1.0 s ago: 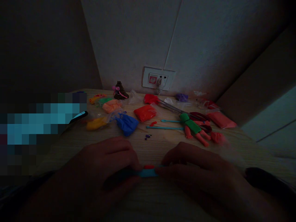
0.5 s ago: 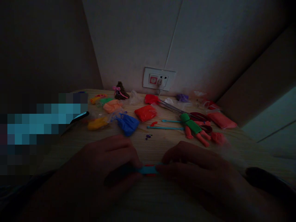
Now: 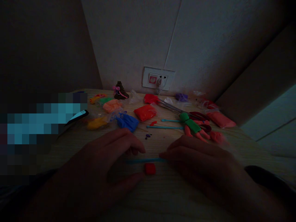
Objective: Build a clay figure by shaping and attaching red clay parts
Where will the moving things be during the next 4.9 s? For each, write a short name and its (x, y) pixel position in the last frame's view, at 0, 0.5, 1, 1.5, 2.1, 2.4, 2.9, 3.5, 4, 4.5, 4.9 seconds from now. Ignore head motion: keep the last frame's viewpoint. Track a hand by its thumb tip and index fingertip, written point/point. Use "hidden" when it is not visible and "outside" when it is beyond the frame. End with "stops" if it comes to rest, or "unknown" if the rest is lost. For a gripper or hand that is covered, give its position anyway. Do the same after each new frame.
light blue plastic clay knife: (155, 160) (153, 163) (152, 165) (152, 164) (154, 163) (153, 164) (157, 159) (167, 156) (161, 172) (164, 159) (164, 156)
red clay block: (150, 169) (150, 170) (150, 171) (150, 171) (150, 170) (150, 171) (150, 170) (145, 173) stops
left hand: (135, 161)/(141, 156) (146, 161)/(147, 165) (144, 164)/(146, 167) (144, 165)/(148, 168) (146, 160)/(146, 167) (146, 160)/(146, 167) (146, 164)/(152, 157) (138, 170)/(137, 175) (138, 163)/(125, 171) (139, 164)/(122, 163) (142, 162)/(124, 162)
right hand: (177, 156)/(163, 171) (173, 158)/(156, 171) (173, 162)/(161, 183) (174, 159)/(160, 177) (174, 161)/(162, 180) (174, 159)/(161, 177) (177, 154)/(165, 170) (177, 159)/(162, 164) (176, 176)/(155, 184) (172, 173)/(154, 183) (175, 168)/(157, 179)

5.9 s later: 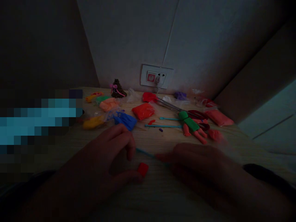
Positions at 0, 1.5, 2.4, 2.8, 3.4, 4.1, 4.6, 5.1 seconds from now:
light blue plastic clay knife: (156, 158) (166, 156) (157, 169) (167, 156) (165, 164) stops
red clay block: (142, 170) (146, 166) (144, 167) (148, 169) (150, 177) stops
small bent red clay piece: (151, 121) (151, 121) (151, 121) (151, 121) (151, 121) (151, 121) (158, 119) (153, 138)
left hand: (138, 163)/(120, 164) (140, 165)/(142, 169) (138, 164)/(129, 165) (143, 165)/(144, 171) (139, 175)/(145, 177) (132, 155)/(138, 161) (130, 153)/(137, 159) (129, 154)/(137, 159)
right hand: (175, 168)/(156, 179) (175, 162)/(149, 160) (174, 170)/(147, 168) (176, 164)/(151, 145) (182, 134)/(169, 140) (161, 120)/(152, 124) (167, 118)/(162, 125) (167, 126)/(160, 133)

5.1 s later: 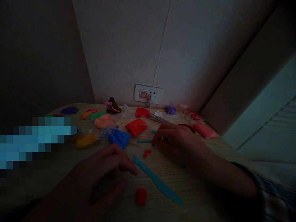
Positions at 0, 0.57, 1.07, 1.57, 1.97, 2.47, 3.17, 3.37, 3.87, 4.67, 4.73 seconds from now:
small blue-purple clay piece: (153, 144) hidden hidden hidden hidden hidden hidden hidden hidden (141, 198) (141, 197)
left hand: (122, 173)/(130, 178) (125, 176)/(129, 175) (131, 178)/(133, 181) (139, 183)/(139, 203) (141, 183)/(134, 202) (139, 188)/(139, 200) (134, 196)/(139, 202) (135, 200)/(140, 204) (133, 194)/(140, 202) (136, 188)/(139, 199) (137, 189)/(139, 198)
right hand: (159, 140)/(153, 147) (150, 150)/(146, 160) (146, 180)/(142, 193) (146, 177)/(143, 183) (145, 176)/(143, 191) (144, 182)/(146, 197) (147, 193)/(147, 202) (146, 197)/(149, 206) (147, 194)/(149, 205) (147, 178)/(150, 206) (147, 180)/(148, 208)

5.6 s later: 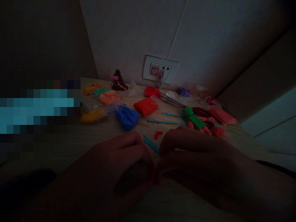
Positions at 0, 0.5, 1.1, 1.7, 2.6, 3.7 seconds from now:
light blue plastic clay knife: (154, 147) (154, 147) (154, 147) (171, 163) (180, 150) (164, 150)
red clay block: (155, 178) (154, 178) (154, 177) (155, 179) (150, 183) (148, 182)
small blue-purple clay piece: (156, 179) (156, 180) (156, 179) (156, 180) (151, 183) (149, 182)
left hand: (145, 167)/(149, 177) (146, 170)/(151, 178) (147, 173)/(148, 179) (146, 173)/(153, 183) (143, 183)/(149, 183) (140, 177)/(142, 182)
right hand: (163, 154)/(158, 184) (161, 161)/(157, 185) (165, 161)/(157, 181) (168, 153)/(167, 162) (170, 153)/(176, 158) (154, 142)/(161, 142)

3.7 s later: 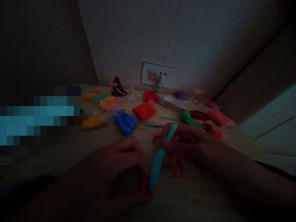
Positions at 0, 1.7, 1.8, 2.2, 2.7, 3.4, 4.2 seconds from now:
light blue plastic clay knife: (161, 154) (181, 167) (178, 168) (160, 170) (154, 174) (164, 167) (159, 171)
red clay block: (147, 187) (146, 183) (146, 183) (145, 183) (146, 180) (146, 179) (148, 181)
small blue-purple clay piece: (148, 187) (146, 183) (146, 184) (146, 183) (147, 181) stops
left hand: (139, 182)/(141, 187) (140, 176)/(131, 175) (140, 176)/(128, 176) (135, 175)/(123, 176) (138, 169)/(129, 175) (142, 174)/(127, 168) (146, 167)/(141, 158)
right hand: (151, 147)/(160, 146) (181, 170)/(182, 173) (178, 166)/(185, 177) (155, 209)/(184, 206) (149, 197)/(161, 195) (161, 161)/(177, 172) (164, 164)/(168, 179)

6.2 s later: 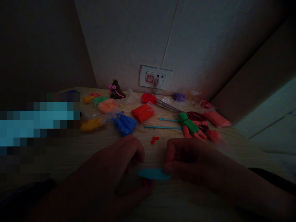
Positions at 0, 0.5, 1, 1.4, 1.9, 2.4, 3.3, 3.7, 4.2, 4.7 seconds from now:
light blue plastic clay knife: (160, 175) (159, 179) (157, 180) (158, 174) (158, 176) (163, 164) (178, 171) stops
red clay block: (148, 183) (147, 178) (147, 173) (148, 182) (147, 183) (146, 177) stops
small blue-purple clay piece: (149, 183) (149, 182) (149, 182) (148, 182) (148, 180) (147, 177) stops
left hand: (141, 176)/(130, 172) (134, 182)/(127, 171) (138, 179)/(129, 170) (135, 180)/(128, 173) (138, 176)/(130, 172) (137, 175)/(133, 165) (139, 175)/(141, 175) (137, 170)/(136, 170) (133, 161)/(136, 167) (134, 160)/(138, 166)
right hand: (154, 173)/(172, 172) (154, 178)/(175, 177) (157, 175)/(172, 176) (156, 174)/(173, 175) (152, 176)/(174, 173) (162, 158)/(178, 165) (190, 124)/(179, 132) (195, 116)/(190, 126) (160, 141)/(152, 140) (157, 135)/(156, 139)

